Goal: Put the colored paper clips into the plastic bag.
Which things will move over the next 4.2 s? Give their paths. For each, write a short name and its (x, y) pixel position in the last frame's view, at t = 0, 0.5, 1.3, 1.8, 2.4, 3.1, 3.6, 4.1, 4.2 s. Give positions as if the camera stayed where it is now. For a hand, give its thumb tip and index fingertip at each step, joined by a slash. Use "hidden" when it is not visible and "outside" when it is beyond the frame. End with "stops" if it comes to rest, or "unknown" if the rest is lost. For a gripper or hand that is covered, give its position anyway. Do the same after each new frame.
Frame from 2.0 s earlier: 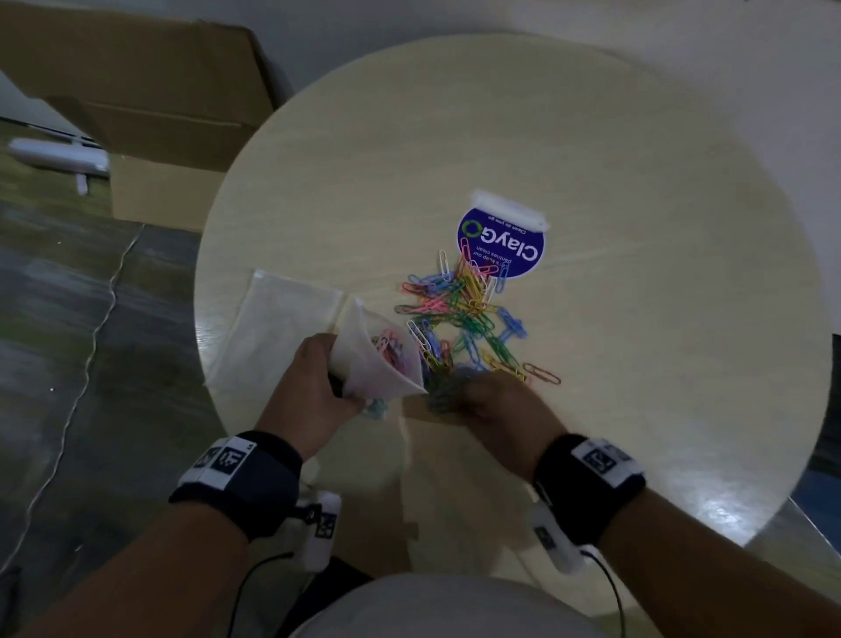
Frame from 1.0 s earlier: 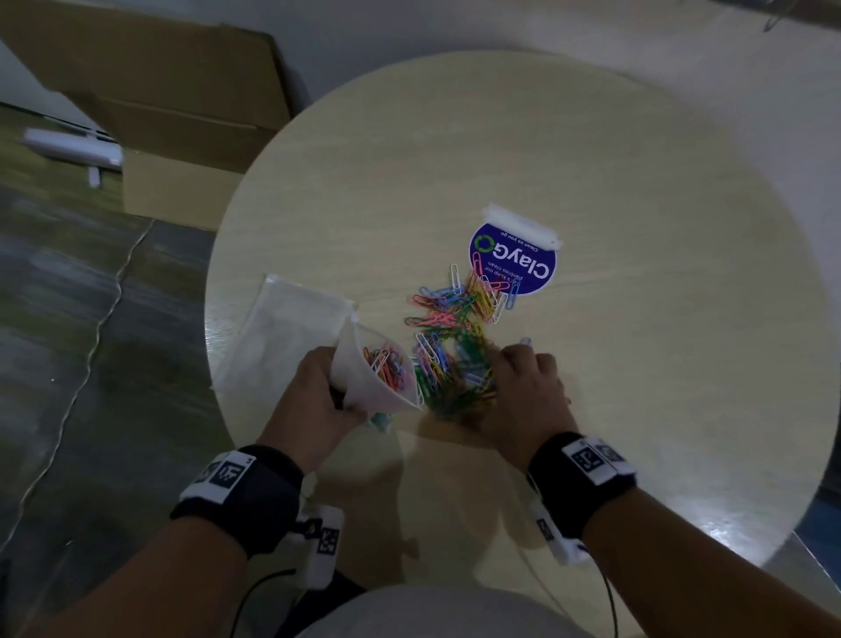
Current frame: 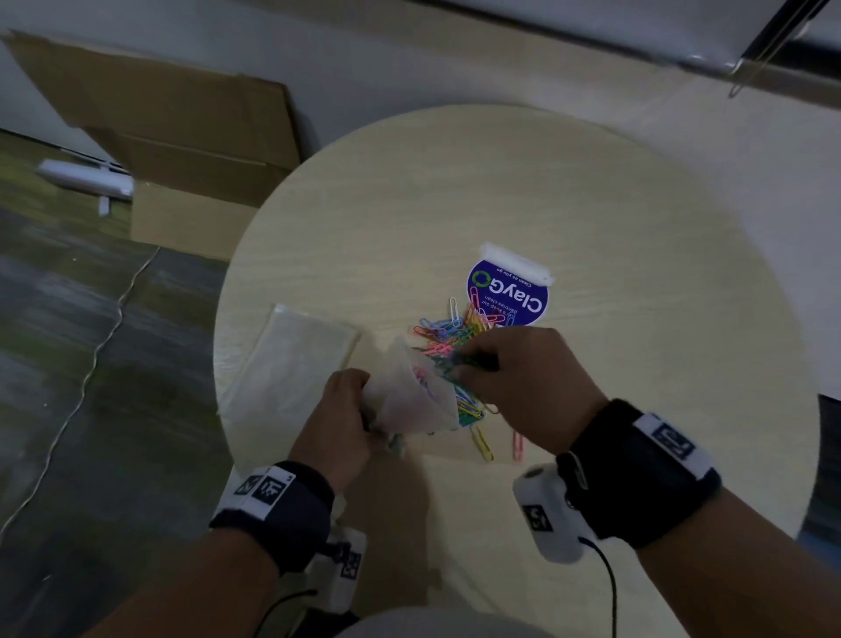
translucent plastic zip bag: (410, 393) (407, 393) (388, 405) (386, 406) (387, 407) (406, 400) (404, 401) (392, 409) (391, 409)
bunch of colored paper clips: (455, 353) (453, 357) (450, 366) (458, 369) (446, 369) (443, 360) (454, 369) stops
left hand: (388, 433)/(377, 389) (386, 430)/(374, 387) (376, 443)/(358, 395) (367, 443)/(355, 391) (369, 441)/(356, 393) (388, 439)/(376, 399) (383, 442)/(369, 394) (373, 448)/(359, 399) (372, 450)/(358, 401)
right hand: (454, 368)/(461, 372) (478, 366)/(474, 357) (480, 322)/(468, 294) (505, 327)/(518, 317) (487, 376)/(490, 362) (453, 386)/(458, 392) (504, 382)/(501, 372) (502, 394)/(502, 380) (481, 384)/(515, 360)

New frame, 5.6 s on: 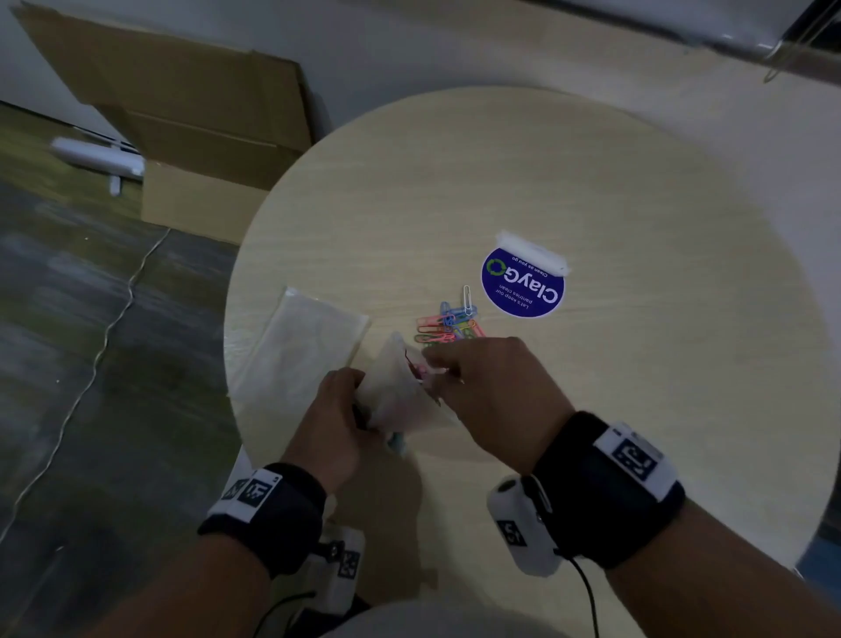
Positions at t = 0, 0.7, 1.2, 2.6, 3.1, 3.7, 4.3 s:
translucent plastic zip bag: (399, 393) (377, 410) (387, 408) (408, 387) (397, 390) (394, 402) (399, 398)
bunch of colored paper clips: (447, 334) (443, 369) (449, 371) (446, 356) (444, 359) (457, 366) (466, 374)
left hand: (386, 430)/(375, 390) (374, 457)/(347, 401) (374, 448)/(356, 395) (393, 433)/(376, 388) (374, 435)/(366, 388) (369, 441)/(361, 388) (377, 438)/(365, 390)
right hand: (428, 373)/(427, 375) (447, 326)/(440, 313) (456, 359)/(454, 343) (452, 366)/(447, 347) (444, 366)/(436, 349) (462, 399)/(496, 365) (500, 367)/(494, 358)

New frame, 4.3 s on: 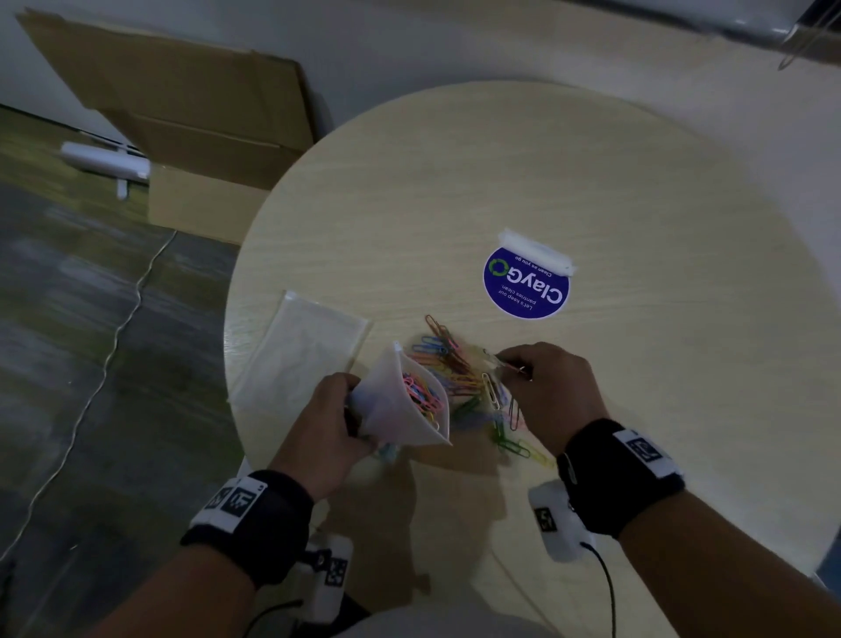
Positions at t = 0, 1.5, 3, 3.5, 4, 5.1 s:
translucent plastic zip bag: (399, 403) (390, 409) (386, 405) (376, 406) (378, 407) (390, 397)
bunch of colored paper clips: (468, 379) (406, 386) (424, 350) (424, 350) (452, 374) (427, 373)
left hand: (378, 444)/(365, 395) (378, 382)/(354, 426) (405, 485)/(366, 375) (378, 457)/(355, 394) (373, 456)/(351, 392) (384, 441)/(363, 386)
right hand: (502, 371)/(496, 362) (417, 389)/(424, 400) (422, 385)/(423, 389) (541, 469)/(542, 452) (488, 404)/(524, 385) (455, 397)/(459, 392)

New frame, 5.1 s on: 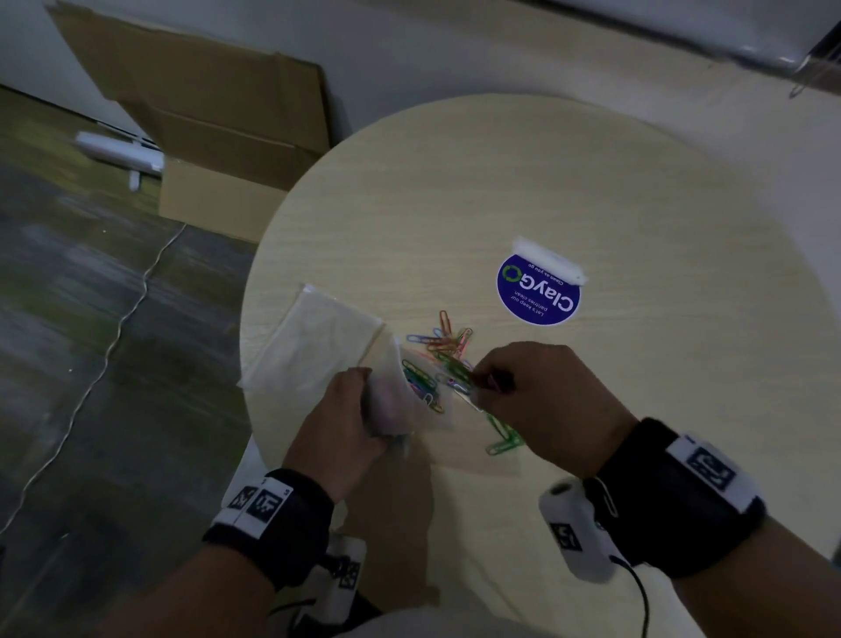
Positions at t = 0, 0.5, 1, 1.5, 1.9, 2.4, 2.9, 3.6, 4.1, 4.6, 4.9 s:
translucent plastic zip bag: (403, 393) (406, 393) (383, 415) (386, 413) (400, 394) (402, 387) (396, 392) (399, 396) (411, 394) (408, 393) (379, 407)
bunch of colored paper clips: (453, 366) (427, 364) (444, 369) (433, 352) (481, 392) (432, 373) (488, 412) (474, 404) (492, 395) (464, 412) (464, 412)
left hand: (395, 436)/(377, 381) (394, 429)/(381, 386) (388, 458)/(364, 393) (379, 452)/(364, 394) (393, 439)/(374, 389) (397, 428)/(380, 384) (390, 438)/(372, 392) (389, 443)/(376, 395) (397, 440)/(384, 391) (392, 439)/(381, 388) (380, 452)/(361, 404)
right hand: (473, 393)/(477, 389) (442, 380)/(418, 362) (431, 340)/(464, 321) (453, 385)/(455, 373) (481, 355)/(475, 349) (413, 365)/(417, 369) (485, 356)/(470, 346) (489, 419)/(487, 402) (501, 384)/(504, 384) (446, 348)/(432, 341) (468, 353)/(466, 344)

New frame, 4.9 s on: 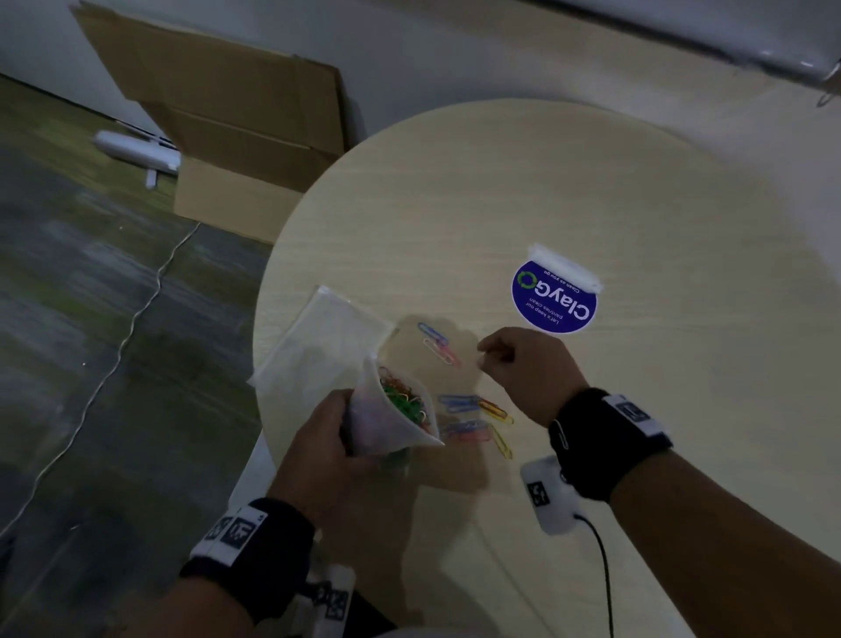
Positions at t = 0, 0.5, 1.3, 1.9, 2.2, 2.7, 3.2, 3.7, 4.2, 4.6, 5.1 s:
translucent plastic zip bag: (392, 413) (395, 410) (394, 399) (394, 403) (400, 402) (401, 404) (395, 405) (394, 406) (392, 404) (393, 405) (413, 419)
bunch of colored paper clips: (474, 418) (457, 407) (465, 415) (460, 408) (485, 372) (425, 388) (409, 393) (408, 393) (405, 392) (407, 391) (430, 410)
left hand: (392, 459)/(373, 410) (390, 453)/(376, 400) (390, 444)/(377, 397) (388, 447)/(376, 401) (396, 443)/(381, 394) (389, 443)/(379, 397) (400, 452)/(377, 403) (397, 454)/(376, 403) (384, 451)/(370, 405) (384, 450)/(374, 405) (402, 464)/(393, 414)
right hand: (482, 361)/(480, 351) (452, 362)/(454, 364) (475, 409)/(501, 364) (478, 426)/(476, 426) (496, 376)/(496, 376) (427, 367)/(412, 360) (468, 393)/(471, 392) (468, 430)/(468, 430) (525, 417)/(520, 410) (515, 471)/(510, 457) (501, 445)/(500, 437)

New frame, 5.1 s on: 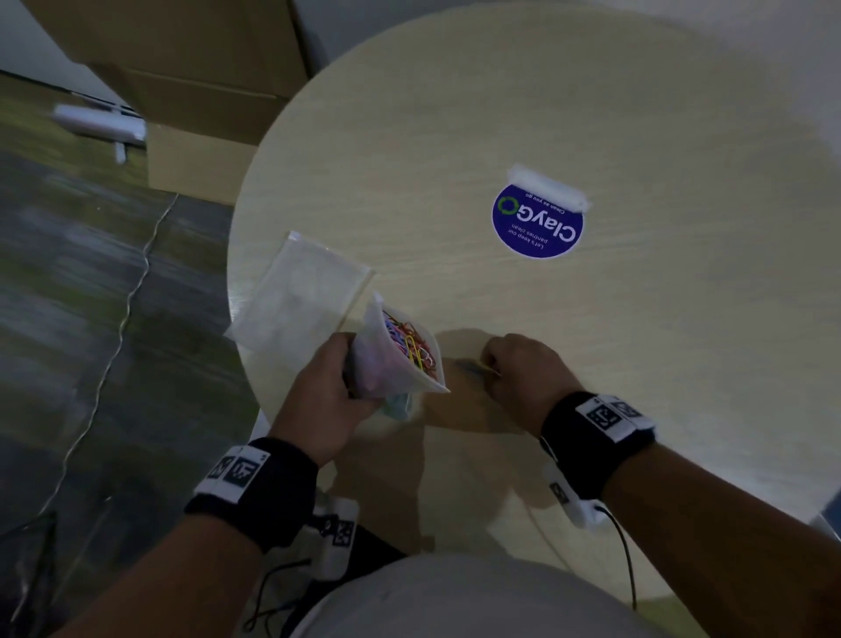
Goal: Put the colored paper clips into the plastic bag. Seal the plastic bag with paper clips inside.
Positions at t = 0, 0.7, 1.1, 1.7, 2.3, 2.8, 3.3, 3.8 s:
translucent plastic zip bag: (394, 355) (398, 359) (426, 338) (474, 321) (462, 313) (446, 314) (447, 305) (510, 330)
bunch of colored paper clips: (410, 345) (408, 343) (423, 345) (475, 313) (468, 307) (447, 323) (445, 315) (505, 333)
left hand: (388, 401)/(373, 352) (391, 398)/(385, 360) (430, 389)/(407, 347) (415, 295)/(439, 294) (427, 283)/(436, 278) (427, 279)/(442, 283) (416, 264)/(414, 278) (468, 276)/(469, 279)
right hand: (489, 374)/(488, 367) (416, 343)/(410, 334) (465, 349)/(463, 346) (546, 324)/(540, 315) (535, 320)/(528, 309) (452, 285)/(448, 280) (512, 314)/(513, 310) (538, 325)/(534, 304)

